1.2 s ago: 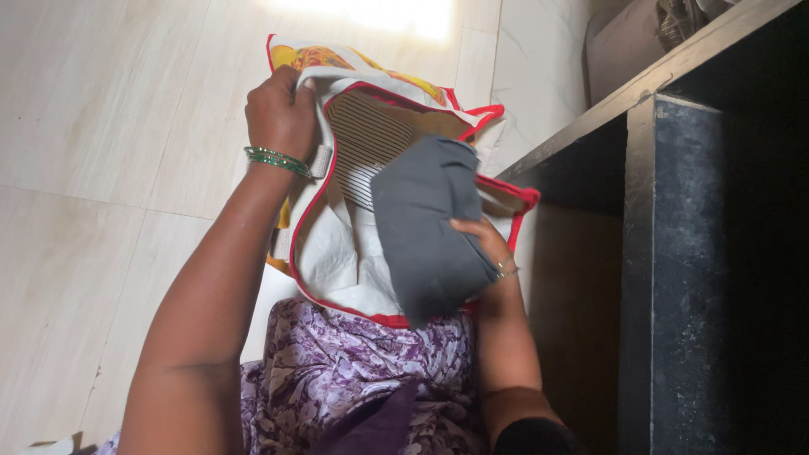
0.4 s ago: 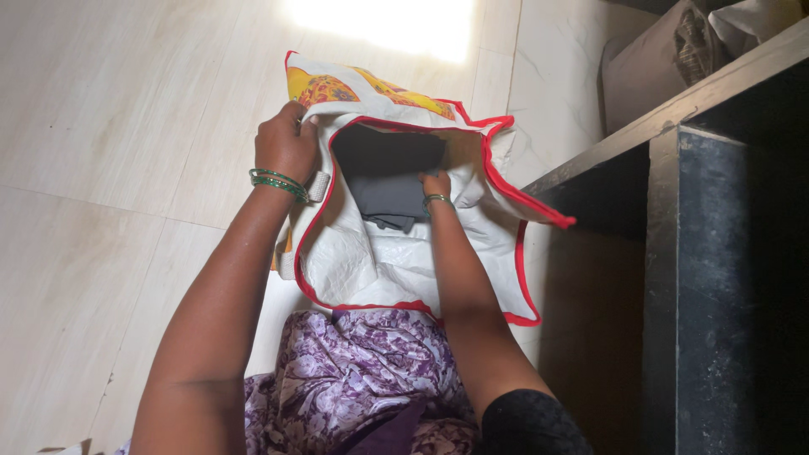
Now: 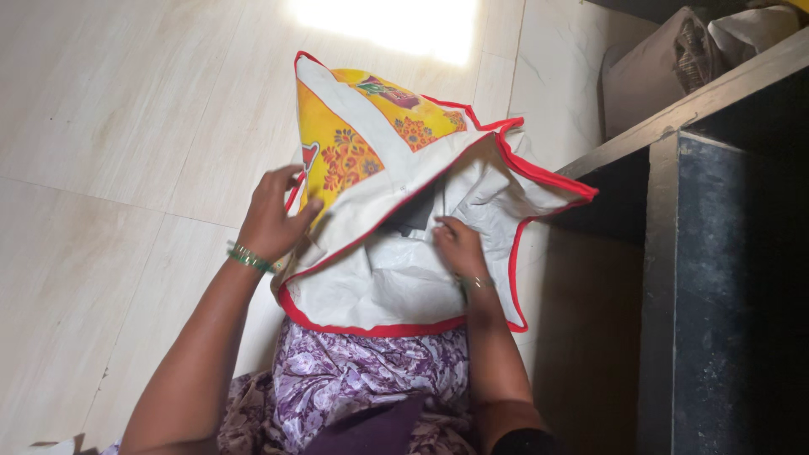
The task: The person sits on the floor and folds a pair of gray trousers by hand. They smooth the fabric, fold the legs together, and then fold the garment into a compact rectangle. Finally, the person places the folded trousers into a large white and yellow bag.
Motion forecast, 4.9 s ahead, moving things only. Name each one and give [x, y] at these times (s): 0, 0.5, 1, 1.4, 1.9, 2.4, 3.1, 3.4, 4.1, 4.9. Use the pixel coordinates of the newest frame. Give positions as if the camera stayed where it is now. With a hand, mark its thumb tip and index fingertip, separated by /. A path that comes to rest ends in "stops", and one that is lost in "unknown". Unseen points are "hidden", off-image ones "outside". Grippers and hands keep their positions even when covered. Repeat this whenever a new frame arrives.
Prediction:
white and yellow bag with red trim: [404, 196] [402, 207] [390, 178] [385, 183] [372, 190] [450, 130] [417, 176] [453, 163] [419, 174] [414, 170]
left hand: [319, 206]/[296, 168] [323, 330]/[290, 290] [390, 262]/[385, 240] [407, 324]/[408, 295] [357, 293]/[347, 271] [452, 263]/[453, 226] [323, 302]/[321, 295] [251, 343]/[247, 326] outside outside
right hand: [438, 233]/[440, 224] [487, 287]/[503, 293] [524, 143]/[524, 152] [377, 252]/[416, 203] [401, 253]/[404, 227] [499, 154]/[504, 139] [424, 252]/[402, 226] [433, 218]/[426, 187] [373, 224]/[381, 197] [332, 251]/[336, 240]

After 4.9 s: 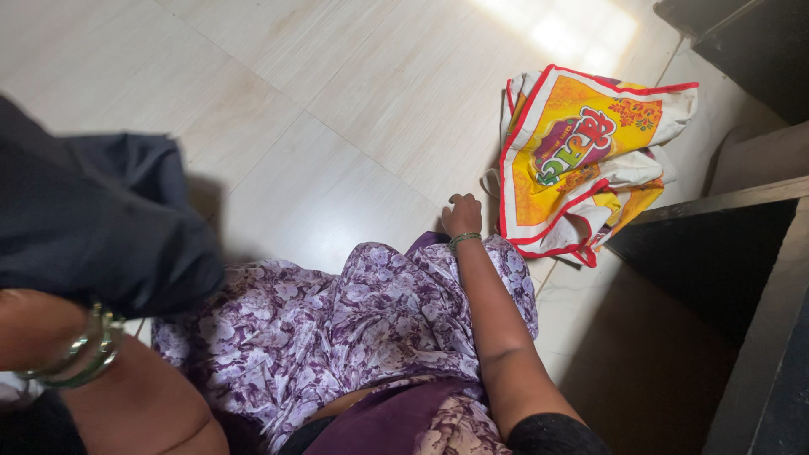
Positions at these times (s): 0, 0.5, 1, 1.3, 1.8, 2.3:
dark blue-gray trousers: [101, 221] [293, 145] [302, 148] [300, 152] [390, 205] [341, 161]
left hand: [231, 262]/[179, 205] [263, 232]/[239, 214] [299, 243]/[269, 202] [290, 237]/[275, 218] [321, 256]/[321, 252] [249, 179]/[221, 175]
right hand: [446, 211]/[452, 203] [427, 197]/[445, 179] [416, 215]/[448, 202] [422, 209]/[428, 208] [547, 257]/[538, 204] [443, 120]/[463, 98]

